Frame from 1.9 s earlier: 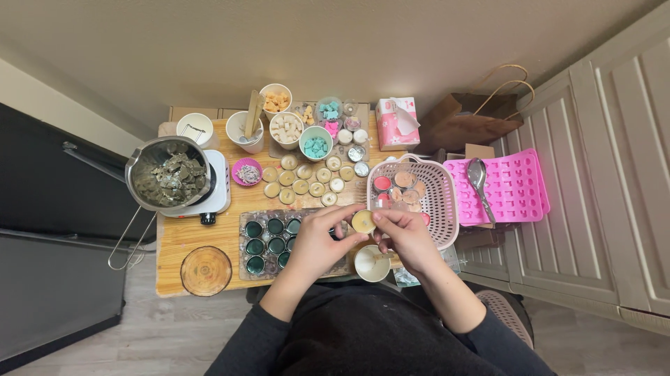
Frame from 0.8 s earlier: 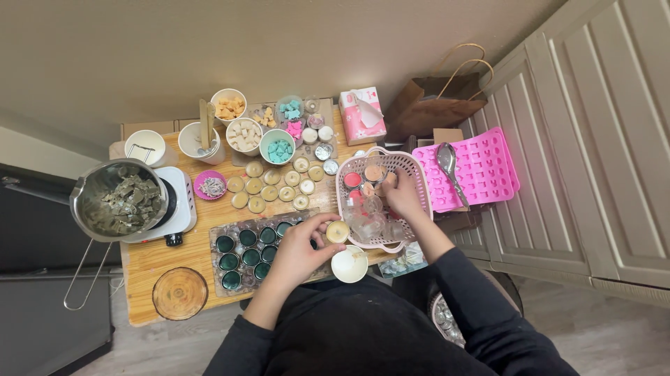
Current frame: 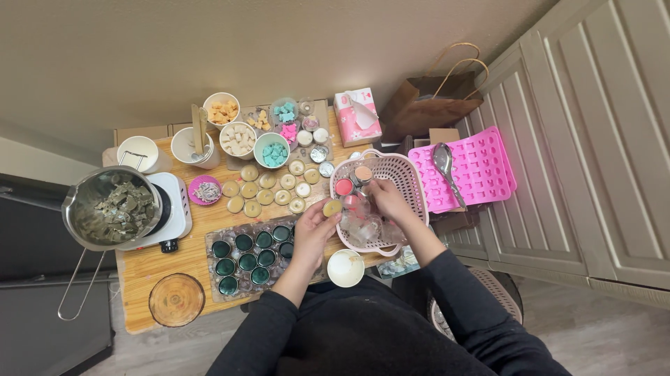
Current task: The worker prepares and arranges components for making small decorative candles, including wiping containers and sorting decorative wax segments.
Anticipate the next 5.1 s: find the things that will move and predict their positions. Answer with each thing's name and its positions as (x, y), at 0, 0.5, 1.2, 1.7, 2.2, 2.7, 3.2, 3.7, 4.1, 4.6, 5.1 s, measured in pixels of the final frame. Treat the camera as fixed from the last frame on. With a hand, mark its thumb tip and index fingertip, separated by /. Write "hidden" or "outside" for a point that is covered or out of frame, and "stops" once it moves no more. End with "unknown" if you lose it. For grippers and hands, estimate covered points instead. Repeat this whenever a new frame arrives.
yellow tealight candle: (332, 209) (332, 209) (367, 195) (390, 186) stops
yellow tealight candle: (297, 206) (297, 206) (297, 206) (297, 206) (297, 206) (306, 202) (316, 192) (363, 183) (395, 177) stops
yellow tealight candle: (303, 189) (303, 189) (303, 189) (303, 189) (303, 189) (303, 189) (303, 189) (303, 189) (304, 189) (306, 189) (321, 185)
left hand: (336, 216)/(332, 200) (338, 217)/(332, 200) (398, 190)/(394, 173) (320, 177)/(314, 164) (308, 213)/(293, 193) (306, 214)/(298, 196) (321, 202)/(309, 181) (397, 176)/(401, 169) (348, 170)/(345, 158) (306, 201)/(299, 182) (326, 195)/(312, 178)
right hand: (371, 182)/(364, 192) (391, 181)/(381, 180) (449, 191)/(434, 184) (438, 191)/(426, 186) (425, 188)/(415, 183) (434, 192)/(421, 188) (442, 198)/(428, 196) (449, 206)/(434, 204) (443, 197)/(428, 196) (421, 187)/(406, 187) (437, 191)/(421, 189)

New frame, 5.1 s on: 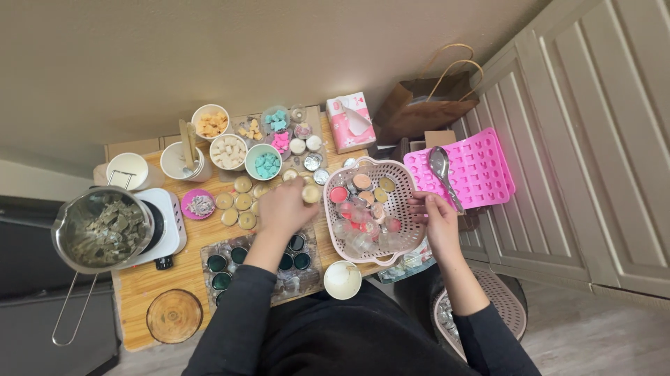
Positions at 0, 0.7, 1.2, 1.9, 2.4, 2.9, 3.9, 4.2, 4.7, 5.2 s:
yellow tealight candle: (311, 194) (362, 196) (393, 197) (393, 197) (393, 197) (393, 197) hidden hidden hidden hidden
yellow tealight candle: (308, 181) (308, 181) (312, 183) (318, 186) (365, 172) hidden hidden hidden hidden hidden
yellow tealight candle: (278, 204) (278, 204) (278, 204) (278, 204) (278, 204) (278, 204) (278, 204) (279, 210) (263, 217) (308, 193)
yellow tealight candle: (290, 175) (290, 175) (290, 175) (290, 175) (290, 175) (290, 175) hidden hidden hidden (378, 177)
left hand: (317, 204)/(302, 187) (389, 191)/(394, 183) (310, 187)/(304, 168) (316, 198)/(306, 179) (367, 185)/(355, 168) (374, 189)/(378, 168) (276, 218)/(267, 199) (275, 222)/(266, 205) (266, 226)/(250, 213) (311, 207)/(297, 191)
right hand: (430, 196)/(414, 194) (442, 208)/(427, 206) (426, 196)/(412, 194) (439, 201)/(423, 200) (442, 205)/(426, 203) (450, 212)/(434, 210) (298, 186)/(287, 166) (296, 182)/(289, 167) (296, 191)/(294, 180) (370, 188)/(377, 166)

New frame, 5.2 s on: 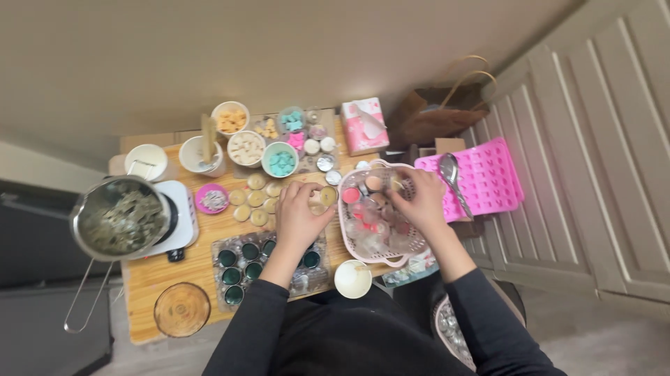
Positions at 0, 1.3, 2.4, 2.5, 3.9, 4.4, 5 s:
yellow tealight candle: (259, 217) (259, 217) hidden hidden (392, 187) hidden hidden
yellow tealight candle: (297, 192) (297, 192) hidden hidden (413, 193) hidden hidden
left hand: (332, 208)/(320, 192) (374, 197)/(371, 173) (269, 229)/(255, 211) (268, 228)/(256, 211) (393, 198)/(393, 174) (360, 196)/(353, 170) (253, 226)/(231, 225)
right hand: (390, 194)/(398, 172) (425, 225)/(433, 205) (295, 203)/(300, 191) (295, 203)/(302, 195) (416, 196)/(431, 175) (411, 206)/(422, 188) (276, 223)/(296, 207)

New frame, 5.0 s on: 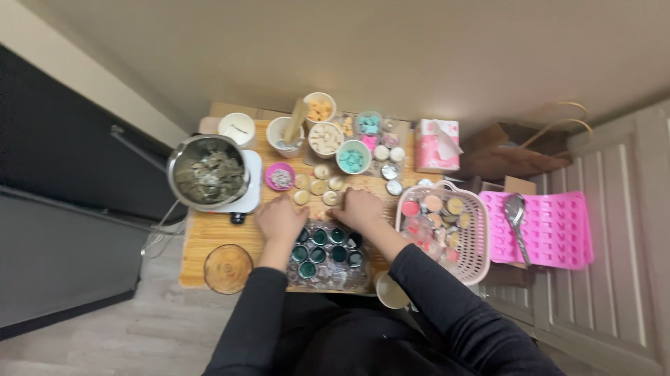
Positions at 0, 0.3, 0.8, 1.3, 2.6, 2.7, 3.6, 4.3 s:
yellow tealight candle: (301, 196) (305, 198) (311, 200) (393, 201) hidden hidden hidden hidden
yellow tealight candle: (330, 197) (334, 199) (352, 205) (455, 222) hidden hidden hidden hidden
yellow tealight candle: (317, 187) (317, 187) (317, 187) (317, 187) (317, 187) (317, 187) (323, 189) (338, 197)
yellow tealight candle: (336, 183) (336, 183) (336, 183) (336, 183) (336, 183) (336, 183) (336, 183) (374, 195)
left hand: (308, 209)/(288, 201) (316, 206)/(300, 203) (318, 209)/(300, 189) (397, 214)/(391, 193) (416, 204)/(418, 180) (384, 201)/(381, 180) (326, 199)/(313, 184) (344, 207)/(333, 191)
right hand: (329, 212)/(351, 203) (327, 209)/(347, 202) (348, 215)/(361, 201) (447, 232)/(465, 219) (458, 234)/(469, 222) (446, 227)/(454, 215) (334, 198)/(345, 172) (368, 207)/(380, 184)

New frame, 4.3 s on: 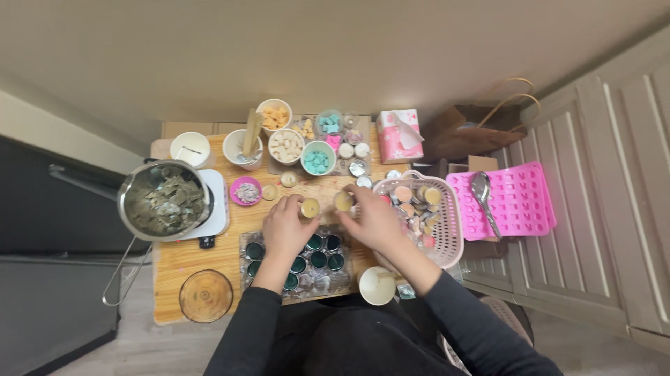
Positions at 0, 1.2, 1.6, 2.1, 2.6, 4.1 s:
yellow tealight candle: (309, 208) hidden (414, 196) hidden hidden hidden
yellow tealight candle: (343, 201) (432, 215) (435, 218) (431, 215) hidden hidden
yellow tealight candle: (269, 192) (269, 192) (269, 192) (269, 192) hidden (258, 234)
left hand: (317, 216)/(302, 203) (405, 200)/(413, 186) (398, 203)/(395, 201) (401, 207)/(399, 195) (287, 201)/(273, 186) (267, 243)/(248, 234)
right hand: (339, 213)/(347, 188) (442, 221)/(443, 216) (445, 218)/(443, 213) (438, 216)/(445, 213) (423, 200)/(415, 190) (293, 187)/(304, 172)

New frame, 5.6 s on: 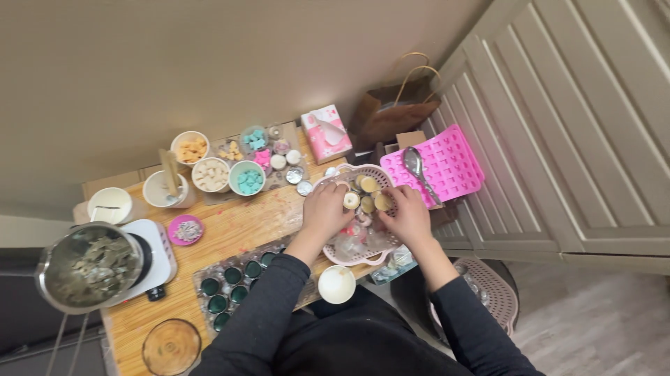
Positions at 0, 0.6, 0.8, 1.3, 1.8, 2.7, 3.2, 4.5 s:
left hand: (351, 212)/(345, 192) (352, 210)/(352, 188) (350, 213)/(347, 191) (258, 278)/(244, 269) (218, 324)/(209, 318) (224, 340)/(219, 327) (225, 341)/(221, 329) (232, 344)/(224, 335)
right hand: (381, 214)/(386, 192) (385, 217)/(386, 194) (384, 216)/(385, 194) (323, 245)/(319, 229) (250, 284)/(231, 266) (244, 281)/(216, 274) (241, 283)/(216, 277) (235, 285)/(214, 273)

